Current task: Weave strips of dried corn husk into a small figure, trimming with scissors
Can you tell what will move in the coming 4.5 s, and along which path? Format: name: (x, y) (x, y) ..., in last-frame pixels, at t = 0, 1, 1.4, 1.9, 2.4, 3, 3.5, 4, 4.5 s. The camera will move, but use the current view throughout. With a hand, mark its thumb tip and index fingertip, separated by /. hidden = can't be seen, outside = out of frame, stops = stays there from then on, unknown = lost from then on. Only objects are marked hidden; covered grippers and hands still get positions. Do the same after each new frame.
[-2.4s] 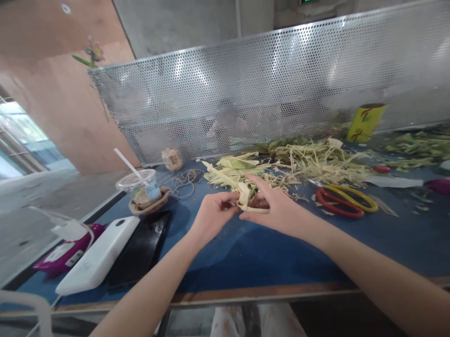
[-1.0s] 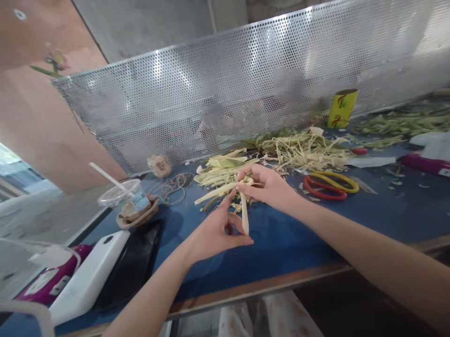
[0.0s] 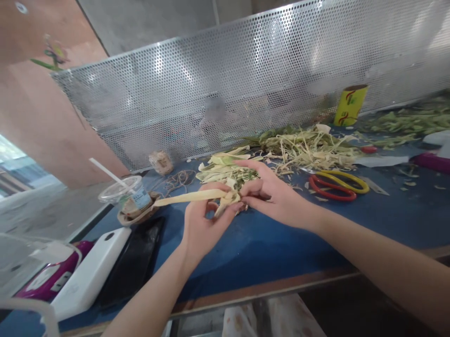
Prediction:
woven corn husk strip figure: (231, 198) (231, 194) (235, 198) (236, 198) (231, 193) (235, 194) (231, 196) (241, 187) (233, 192)
left hand: (235, 204)/(230, 194) (228, 190)/(230, 189) (236, 192)/(235, 195) (239, 199)/(234, 203) (236, 195)/(230, 193) (227, 189)/(225, 171) (215, 180)/(221, 169) (243, 209)/(233, 180) (237, 197)/(240, 202)
right hand: (244, 199)/(234, 163) (243, 195)/(238, 192) (244, 193)/(241, 197) (253, 178)/(252, 183) (236, 198)/(237, 194) (228, 207)/(230, 205) (227, 200)/(233, 204) (236, 186)/(239, 189) (237, 189)/(233, 174)

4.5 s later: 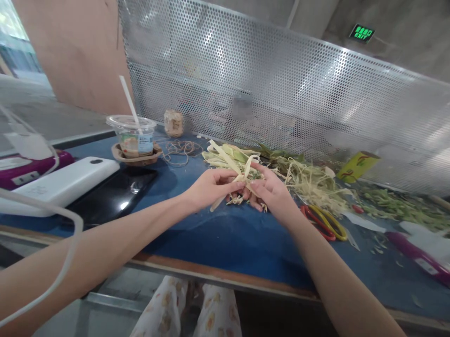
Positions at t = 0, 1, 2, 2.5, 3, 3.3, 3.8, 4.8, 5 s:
woven corn husk strip figure: (243, 180) (239, 180) (239, 189) (244, 187) (240, 189) (240, 186) (247, 187) stops
left hand: (247, 185)/(245, 192) (242, 174)/(241, 185) unknown
right hand: (250, 179)/(248, 165) (249, 190)/(243, 175) (230, 194)/(236, 195) (241, 184)/(244, 190) (233, 190)/(240, 190) (244, 183)/(242, 186) (250, 181)/(251, 186) (244, 193)/(239, 188) (243, 195)/(243, 194)

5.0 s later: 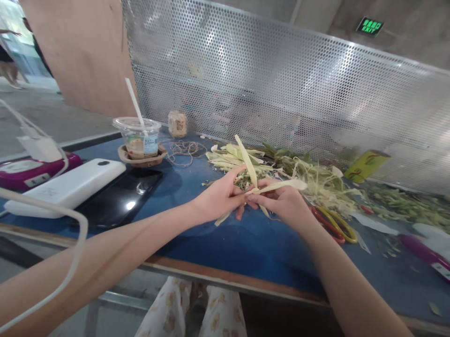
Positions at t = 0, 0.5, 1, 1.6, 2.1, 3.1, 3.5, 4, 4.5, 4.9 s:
woven corn husk strip figure: (255, 191) (254, 191) (249, 192) (253, 188) (252, 185) (240, 184) (243, 182) (247, 180) (240, 178) (244, 184)
left hand: (254, 196)/(250, 170) (258, 199)/(260, 182) (250, 177)/(259, 185) (258, 206)/(262, 187) (255, 184)/(261, 188) (249, 182)/(250, 186) (250, 180)/(257, 186) (252, 182)/(249, 174) (246, 180)/(243, 176) (246, 188)/(247, 183)
right hand: (249, 196)/(249, 195) (251, 190)/(253, 191) (246, 193)/(249, 202) (250, 191)/(246, 188) (250, 193)/(263, 173) (250, 200)/(243, 184) (242, 204)/(229, 198) (256, 183)/(261, 183) (259, 186)/(256, 185) (254, 194)/(249, 190)

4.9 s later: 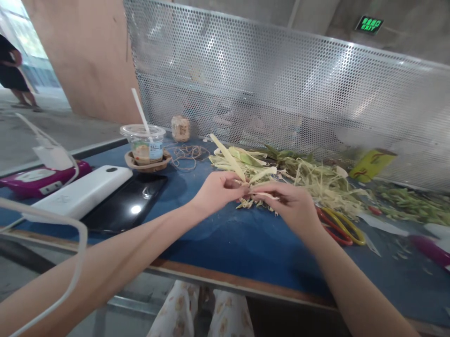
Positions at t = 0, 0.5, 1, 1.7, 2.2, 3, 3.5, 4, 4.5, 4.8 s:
woven corn husk strip figure: (248, 187) (253, 191) (253, 189) (251, 189) (255, 200) (256, 199) (251, 203) (250, 200) (250, 198) (255, 199)
left hand: (251, 191)/(251, 186) (260, 198)/(260, 194) (256, 190)/(253, 191) (255, 189)/(253, 190) (264, 217)/(260, 221) (262, 201)/(260, 219) (254, 207)/(257, 220) (255, 199)/(257, 214) (254, 199)/(253, 215) (249, 209)/(260, 208)
right hand: (259, 197)/(254, 194) (259, 190)/(269, 194) (261, 187)/(263, 210) (265, 194)/(254, 192) (257, 193)/(253, 194) (273, 198)/(257, 187) (268, 205)/(249, 203) (259, 206)/(253, 207) (258, 205)/(257, 210) (262, 204)/(264, 209)

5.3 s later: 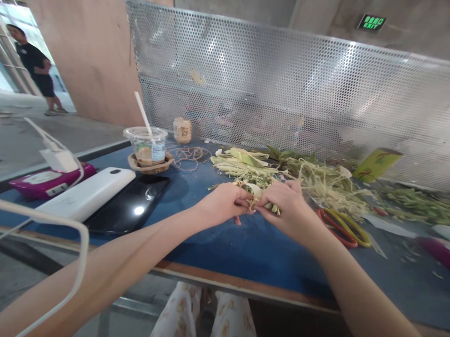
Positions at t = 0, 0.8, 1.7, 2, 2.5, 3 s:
woven corn husk strip figure: (254, 198) (263, 192) (264, 189) (263, 194) (263, 190) (271, 191)
left hand: (252, 213)/(255, 212) (259, 203)/(264, 191) (260, 200)/(257, 170) (259, 207)/(254, 164) (260, 211)/(247, 161) (262, 199)/(257, 176)
right hand: (259, 205)/(262, 211) (266, 196)/(278, 161) (259, 204)/(261, 166) (259, 207)/(256, 183) (256, 200)/(259, 181) (268, 189)/(265, 172)

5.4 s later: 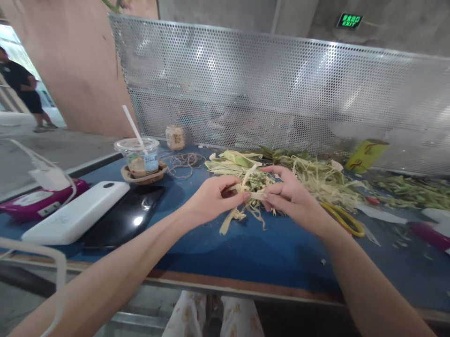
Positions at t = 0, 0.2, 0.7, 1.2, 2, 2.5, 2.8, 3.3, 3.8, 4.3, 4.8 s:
woven corn husk strip figure: (252, 195) (247, 199) (247, 201) (246, 201) (253, 196) (255, 194) (253, 196) (255, 203) (245, 203) (243, 199) (246, 204)
left hand: (249, 195)/(244, 198) (253, 209)/(251, 197) (253, 217)/(242, 185) (255, 219)/(225, 163) (245, 192)/(248, 183) (243, 184)/(246, 178) (254, 203)/(255, 197) (260, 213)/(262, 215) (255, 209)/(248, 213) (252, 201)/(245, 209) (251, 215)/(234, 161)
right hand: (264, 195)/(256, 179) (256, 210)/(245, 194) (249, 210)/(241, 189) (243, 206)/(247, 204) (248, 200)/(251, 198) (256, 192)/(254, 197) (256, 192)/(255, 193) (256, 193)/(254, 194) (255, 201)/(251, 194) (268, 202)/(276, 218) (249, 209)/(241, 196)

